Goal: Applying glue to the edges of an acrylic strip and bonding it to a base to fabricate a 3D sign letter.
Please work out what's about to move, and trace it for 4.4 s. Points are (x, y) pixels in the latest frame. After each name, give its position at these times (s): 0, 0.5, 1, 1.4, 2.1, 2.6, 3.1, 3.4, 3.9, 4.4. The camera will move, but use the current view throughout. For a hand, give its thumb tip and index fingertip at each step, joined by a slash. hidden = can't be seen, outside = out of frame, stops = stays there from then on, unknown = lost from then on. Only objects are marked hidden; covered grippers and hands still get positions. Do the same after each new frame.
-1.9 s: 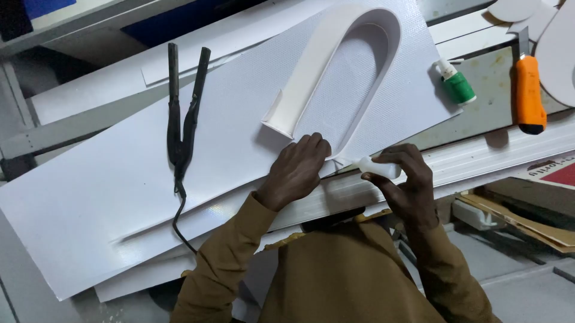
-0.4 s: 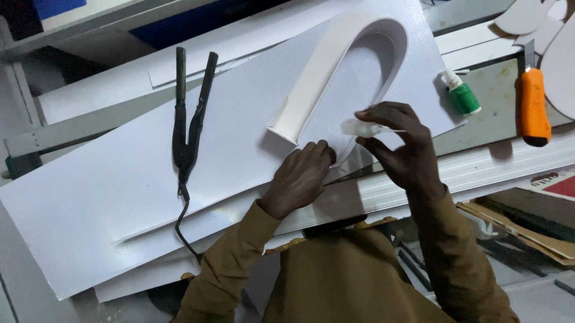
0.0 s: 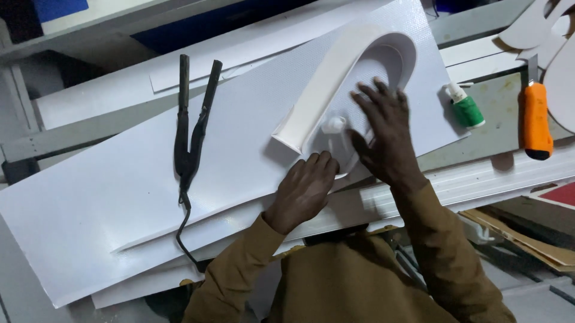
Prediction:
green spray bottle with white nozzle: (466, 109) (466, 109) (466, 109) (466, 109) (466, 109) (455, 126) (395, 207) (408, 197) (398, 205) (478, 103)
white curved acrylic letter with long side strip: (346, 97) (345, 92) (347, 89) (343, 92) (345, 94) (362, 101) stops
left hand: (316, 187)/(329, 172) (325, 173)/(328, 178) (324, 172)/(327, 176) (326, 176)/(328, 176) (324, 184)/(330, 176) (316, 175)/(327, 172) (317, 184)/(328, 175) (319, 185)/(329, 174) (318, 185)/(328, 175) (315, 180)/(328, 174)
right hand: (348, 128)/(350, 93) (362, 131)/(372, 94) (359, 137)/(370, 96) (363, 136)/(378, 89) (388, 133)/(405, 95) (445, 129)/(457, 116) (413, 207)/(383, 215) (427, 191)/(400, 205) (408, 199)/(389, 213) (473, 106)/(496, 87)

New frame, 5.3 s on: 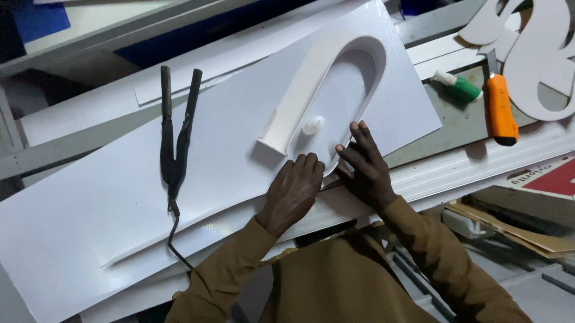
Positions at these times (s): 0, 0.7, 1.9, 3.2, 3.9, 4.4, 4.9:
black corded flat iron: (174, 153) (174, 153) (174, 153) (174, 153) (174, 147) (184, 153) (266, 143)
white curved acrylic letter with long side strip: (328, 99) (322, 99) (316, 101) (315, 101) (314, 100) (317, 96) (282, 125)
left hand: (309, 180)/(316, 173) (307, 186)/(316, 172) (308, 182)/(314, 175) (315, 177)/(314, 168) (331, 177)/(320, 146) (332, 179)/(322, 153) (315, 178)/(320, 154)
right hand: (333, 166)/(335, 147) (333, 165)/(333, 144) (330, 169)/(335, 146) (347, 163)/(347, 143) (191, 167)/(149, 176) (179, 168)/(154, 177) (236, 191)/(248, 150)

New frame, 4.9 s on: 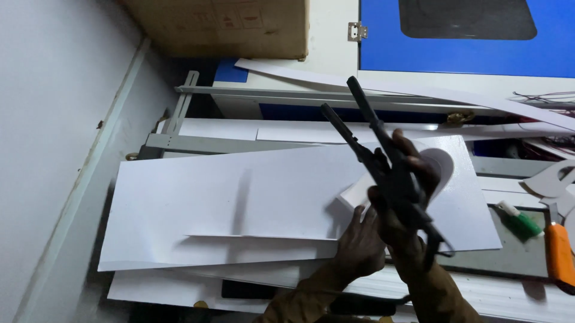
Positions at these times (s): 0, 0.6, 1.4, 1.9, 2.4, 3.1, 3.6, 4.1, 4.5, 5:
black corded flat iron: (392, 175) (547, 257) (443, 246) (443, 250) (438, 248) (429, 248) (429, 248) (422, 251) (419, 247) (421, 242)
white curved acrylic letter with long side strip: (368, 187) (396, 180) (401, 178) (401, 179) (401, 179) (400, 177) (400, 178) (400, 178) (402, 179) (404, 182)
left hand: (381, 237)/(392, 218) (373, 237)/(378, 231) (370, 246)/(377, 237) (374, 244)/(377, 236) (375, 240)/(376, 235) (373, 237)/(376, 232) (374, 238)/(376, 233) (375, 238)/(376, 233) (380, 244)/(378, 234) (387, 243)/(379, 237)
right hand: (371, 192)/(406, 163) outside (431, 269)/(429, 227) (420, 256)/(433, 236) (415, 252)/(426, 233) (404, 257)/(415, 233) (404, 260)/(415, 235) (397, 261)/(409, 238) (387, 249)/(404, 234) (389, 234)/(401, 219)

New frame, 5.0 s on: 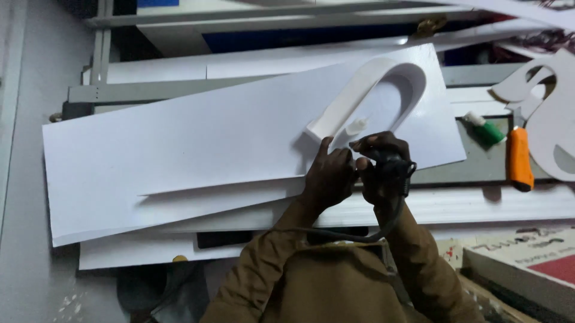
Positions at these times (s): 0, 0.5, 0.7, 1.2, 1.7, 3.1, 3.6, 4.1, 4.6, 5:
black corded flat iron: (388, 166) (382, 155) (393, 162) (391, 160) (389, 154) (386, 156) (383, 152) (389, 155) stops
left hand: (357, 173)/(349, 168) (358, 173)/(352, 165) (363, 174)/(353, 167) (371, 184)/(358, 169) (367, 181)/(354, 169) (341, 145)/(346, 154) (335, 131)/(347, 155) (351, 174)/(351, 168) (340, 180)/(339, 169) (347, 185)/(349, 171)
right hand: (355, 161)/(367, 144) (377, 180)/(376, 135) (386, 183)/(384, 140) (389, 176)/(383, 133) (388, 173)/(381, 134) (387, 170)/(377, 136) (387, 167)/(378, 132) (389, 172)/(381, 135) stops

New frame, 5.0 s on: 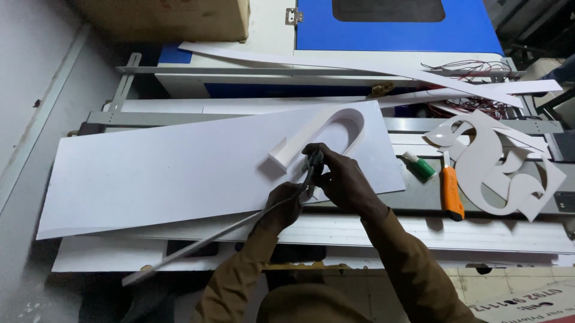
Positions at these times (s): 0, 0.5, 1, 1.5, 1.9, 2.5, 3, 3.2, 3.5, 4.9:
black corded flat iron: (314, 165) (316, 166) (319, 168) (317, 166) (314, 168) (312, 167) (336, 189) (306, 174) (212, 172) (162, 176)
white curved acrylic letter with long side strip: (323, 138) (322, 136) (320, 136) (321, 138) (320, 137) (319, 138) (317, 137) (319, 132) (318, 137) (368, 165)
left hand: (301, 205)/(304, 193) (297, 204)/(306, 196) (303, 273)/(317, 255) (299, 199)/(303, 185) (304, 196)/(314, 185) (300, 198)/(306, 189) (295, 195)/(305, 183) (295, 195)/(301, 192) (292, 188)/(295, 184) (150, 224)/(149, 224)
right hand: (317, 180)/(305, 152) (317, 178)/(303, 148) (314, 178)/(307, 154) (315, 180)/(301, 148) (312, 181)/(299, 151) (312, 183)/(297, 153) (318, 203)/(314, 172) (288, 204)/(278, 184) (221, 187)/(202, 189) (320, 188)/(318, 171)

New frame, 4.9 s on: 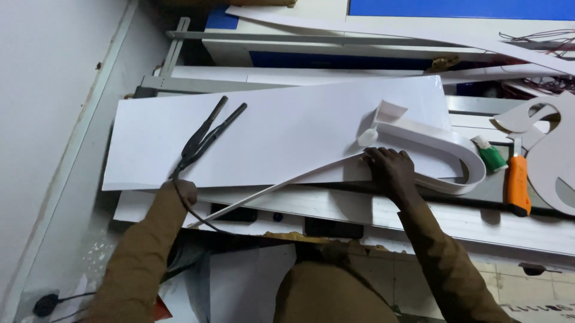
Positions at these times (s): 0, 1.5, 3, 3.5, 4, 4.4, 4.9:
white curved acrylic letter with long side strip: (422, 153) (417, 140) (431, 137) (441, 139) (446, 139) (447, 140) (453, 127)
left hand: (197, 192)/(195, 192) (348, 168)/(354, 162) (372, 163)/(374, 163) (380, 163)/(384, 153) (377, 163)/(380, 157) (385, 166)/(387, 148) (381, 155)/(390, 150)
right hand: (365, 173)/(366, 154) (375, 175)/(367, 162) (394, 174)/(381, 156) (400, 174)/(390, 157) (406, 166)/(391, 152) (403, 169)/(397, 148) (407, 169)/(401, 158)

